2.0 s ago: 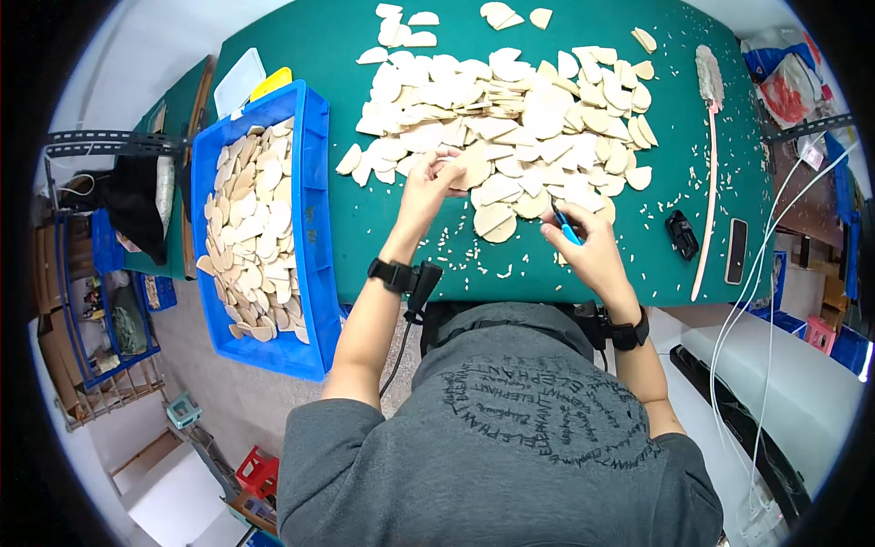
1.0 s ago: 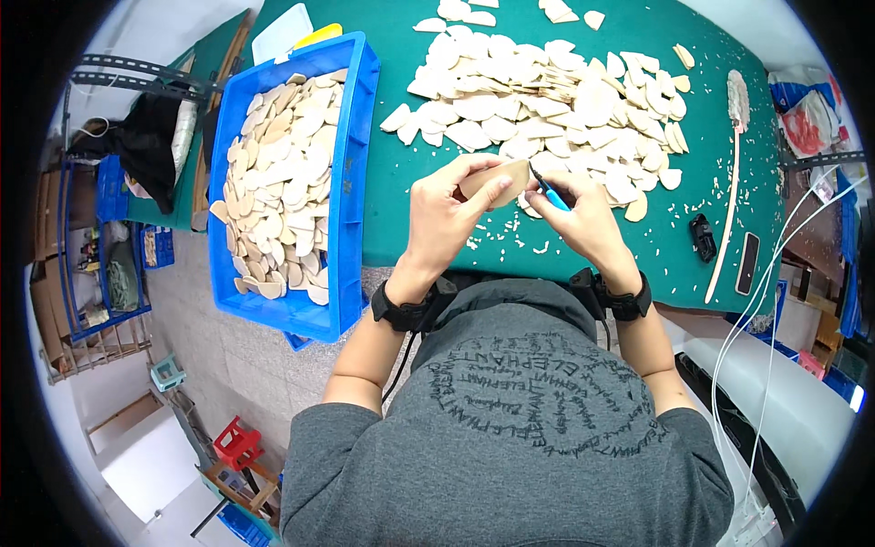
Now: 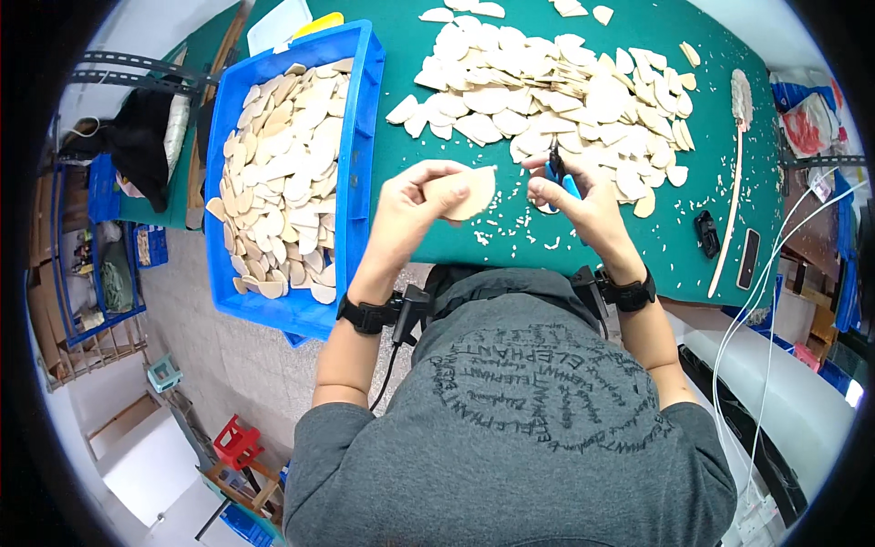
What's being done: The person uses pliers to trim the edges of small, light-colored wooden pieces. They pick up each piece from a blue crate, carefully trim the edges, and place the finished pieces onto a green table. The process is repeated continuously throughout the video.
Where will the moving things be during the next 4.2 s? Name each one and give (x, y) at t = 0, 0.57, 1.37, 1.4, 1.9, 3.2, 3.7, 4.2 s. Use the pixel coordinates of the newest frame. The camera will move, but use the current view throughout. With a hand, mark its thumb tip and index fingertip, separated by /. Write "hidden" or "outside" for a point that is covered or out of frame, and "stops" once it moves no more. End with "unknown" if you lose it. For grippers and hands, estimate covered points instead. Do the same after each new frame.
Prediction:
blue-handled pliers: (556, 167) (560, 164) (608, 215) (609, 216) (575, 188) (568, 183) (561, 181) (604, 181)
half-round wooden piece: (462, 193) (494, 201) hidden hidden hidden hidden hidden hidden
half-round wooden piece: hidden hidden (544, 186) (545, 187) (525, 169) (514, 174) (507, 177) hidden
left hand: (465, 187)/(465, 173) (496, 191)/(499, 180) (543, 193)/(519, 183) (546, 196)/(523, 189) (526, 169)/(527, 156) (523, 184)/(527, 157) (518, 189)/(519, 159) (332, 119)/(308, 99)
right hand: (532, 184)/(529, 169) (531, 175)/(528, 174) (595, 221)/(599, 208) (596, 222)/(599, 210) (556, 198)/(555, 192) (551, 189)/(548, 178) (543, 184)/(544, 179) (583, 183)/(582, 181)

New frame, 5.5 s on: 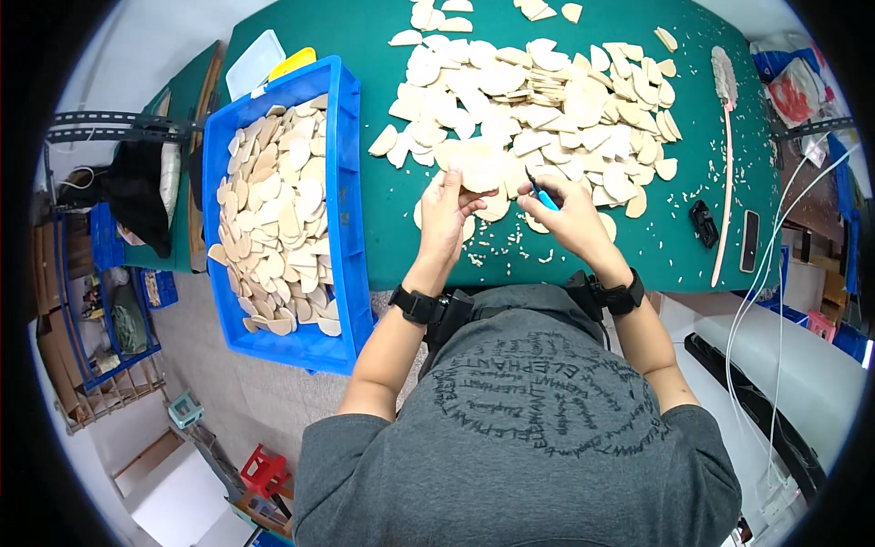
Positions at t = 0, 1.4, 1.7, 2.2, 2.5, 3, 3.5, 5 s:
blue-handled pliers: (541, 194) (546, 192) (545, 193) (551, 186) (557, 191) (579, 208) (538, 197) (549, 191)
half-round wooden piece: (476, 168) (492, 186) (489, 189) (440, 189) (312, 195) hidden hidden hidden
half-round wooden piece: hidden hidden hidden hidden hidden (491, 197) (482, 184) (426, 190)
left hand: (452, 164)/(475, 164) (473, 189)/(472, 167) (470, 192)/(471, 170) (421, 191)/(424, 172) (289, 213)/(285, 198) (485, 180)/(482, 167) (480, 192)/(471, 169) (426, 197)/(415, 176)
right hand: (524, 201)/(525, 195) (528, 200)/(530, 194) (525, 202)/(530, 195) (527, 195)/(527, 191) (534, 199)/(535, 197) (555, 212)/(558, 206) (516, 204)/(520, 195) (524, 196)/(528, 197)

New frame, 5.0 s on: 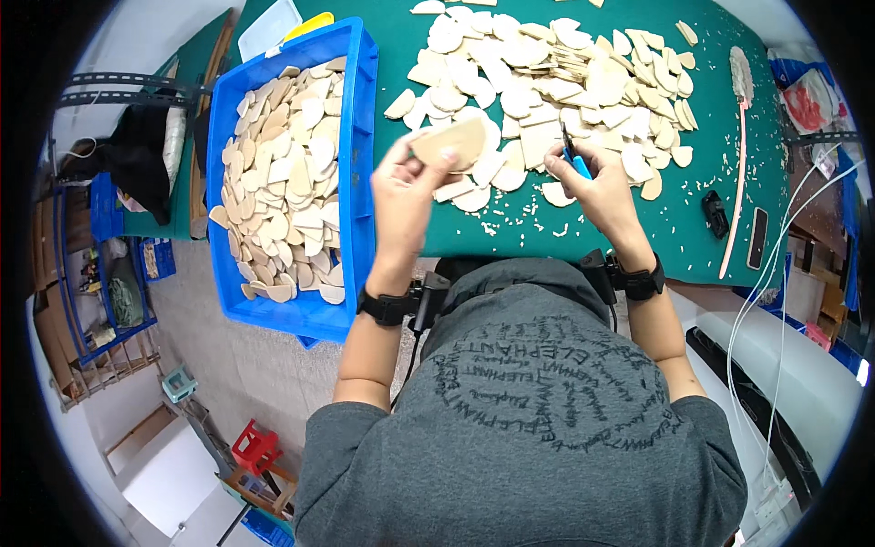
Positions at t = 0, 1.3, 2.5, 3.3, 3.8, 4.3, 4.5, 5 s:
blue-handled pliers: (574, 157) (558, 174) (552, 184) (572, 177) (553, 180) (552, 185) (551, 186) (556, 177)
half-round wooden piece: hidden (498, 158) (495, 178) hidden hidden hidden hidden hidden
half-round wooden piece: hidden hidden hidden (454, 182) (498, 181) (495, 182) (494, 183) (456, 179)
left hand: (450, 150)/(438, 131) (491, 148)/(496, 138) (514, 177)/(505, 157) (460, 196)/(443, 184) (509, 186)/(499, 162) (508, 185)/(504, 166) (506, 186)/(501, 168) (459, 173)/(454, 159)
right hand: (549, 160)/(551, 162) (536, 182)/(536, 174) (535, 192)/(535, 184) (550, 183)/(552, 178) (532, 189)/(530, 179) (536, 194)/(534, 182) (536, 194)/(534, 184) (533, 185)/(535, 180)

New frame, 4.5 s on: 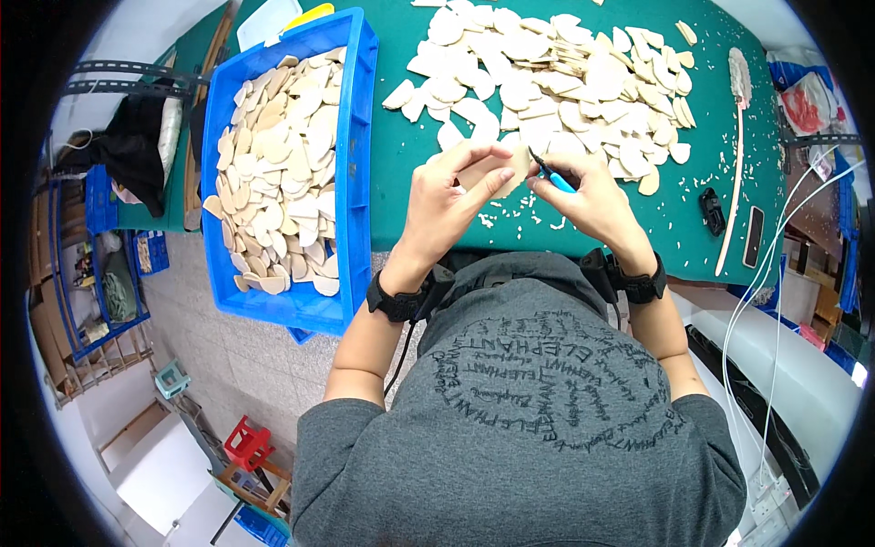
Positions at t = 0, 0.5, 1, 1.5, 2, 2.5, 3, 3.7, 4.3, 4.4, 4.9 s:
blue-handled pliers: (551, 175) (555, 167) (565, 170) (544, 178) (544, 175) (559, 163) (540, 140) (556, 169) (538, 160) stops
half-round wooden piece: (494, 171) (455, 166) hidden hidden hidden hidden hidden hidden hidden hidden hidden
half-round wooden piece: (469, 187) (469, 187) (472, 183) (486, 176) (489, 174) (403, 156) (474, 187) hidden hidden hidden hidden
half-round wooden piece: hidden hidden hidden hidden hidden (434, 170) (439, 168) (442, 167) (482, 149) stops
left hand: (506, 173)/(501, 155) (459, 160)/(453, 146) (477, 185)/(460, 173) (493, 174)/(487, 157) (496, 172)/(489, 154) (414, 149)/(409, 136) (479, 179)/(478, 165) (447, 177)/(430, 158) (483, 149)/(473, 143) (484, 151)/(471, 140) (490, 153)/(472, 146)
right hand: (536, 183)/(533, 173) (533, 174)/(534, 170) (544, 179)/(542, 172) (526, 187)/(525, 172) (530, 184)/(527, 171) (534, 174)/(535, 166) (510, 150)/(504, 154) (547, 178)/(539, 163) (520, 164)/(516, 157) stops

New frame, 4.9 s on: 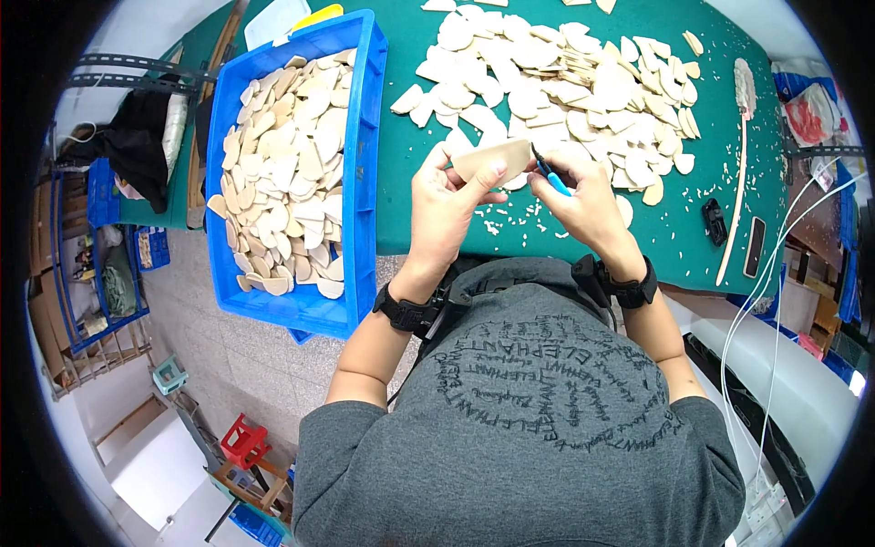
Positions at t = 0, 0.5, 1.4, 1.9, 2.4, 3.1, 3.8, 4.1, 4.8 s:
blue-handled pliers: (550, 175) (550, 175) (552, 146) (575, 175) (559, 184) (555, 173) (552, 171) (560, 160) (586, 179)
half-round wooden piece: (494, 161) (495, 163) (484, 179) hidden hidden hidden hidden hidden hidden
half-round wooden piece: (458, 141) (458, 141) (458, 141) (458, 141) (479, 146) (499, 167) (497, 166) (472, 166) hidden
left hand: (501, 163)/(483, 155) (504, 168)/(486, 160) (479, 179)/(473, 165) (381, 147)/(369, 138) (495, 148)/(487, 143) (504, 163)/(498, 150) (504, 162)/(497, 151) (478, 156)/(473, 148) (478, 160)/(459, 153)
right hand: (533, 177)/(530, 166) (536, 179)/(531, 166) (519, 153)/(521, 160) (557, 183)/(562, 177) (542, 190)/(543, 189) (535, 178)/(535, 172) (535, 172)/(538, 168) (535, 166)/(538, 168) (563, 183)/(563, 180)

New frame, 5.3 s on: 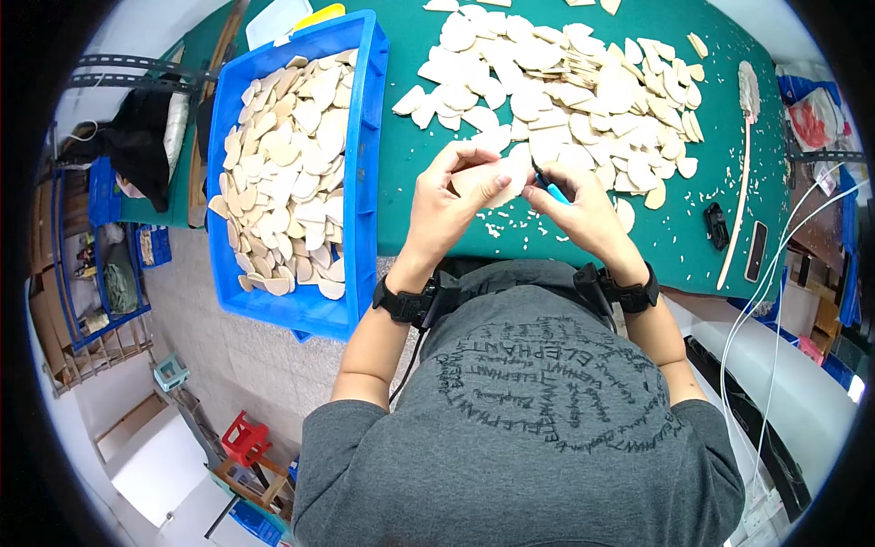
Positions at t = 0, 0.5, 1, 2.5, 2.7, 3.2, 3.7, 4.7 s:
blue-handled pliers: (547, 185) (550, 188) (551, 189) (587, 196) (572, 179) (560, 177) (578, 163) (606, 179)
half-round wooden piece: (495, 138) (495, 138) (495, 138) (503, 137) (519, 165) (505, 175) (502, 180) hidden
left hand: (507, 181)/(493, 157) (513, 178)/(500, 158) (509, 179)/(498, 163) (507, 147)/(494, 134) (522, 160)/(519, 146) (515, 174)/(509, 155) (507, 173)/(504, 160) (518, 178)/(498, 168)
right hand: (526, 193)/(524, 184) (529, 195)/(528, 189) (532, 195)/(532, 187) (574, 197)/(573, 185) (560, 184)/(561, 174) (549, 183)/(545, 164) (547, 174)/(544, 167) (591, 178)/(583, 183)

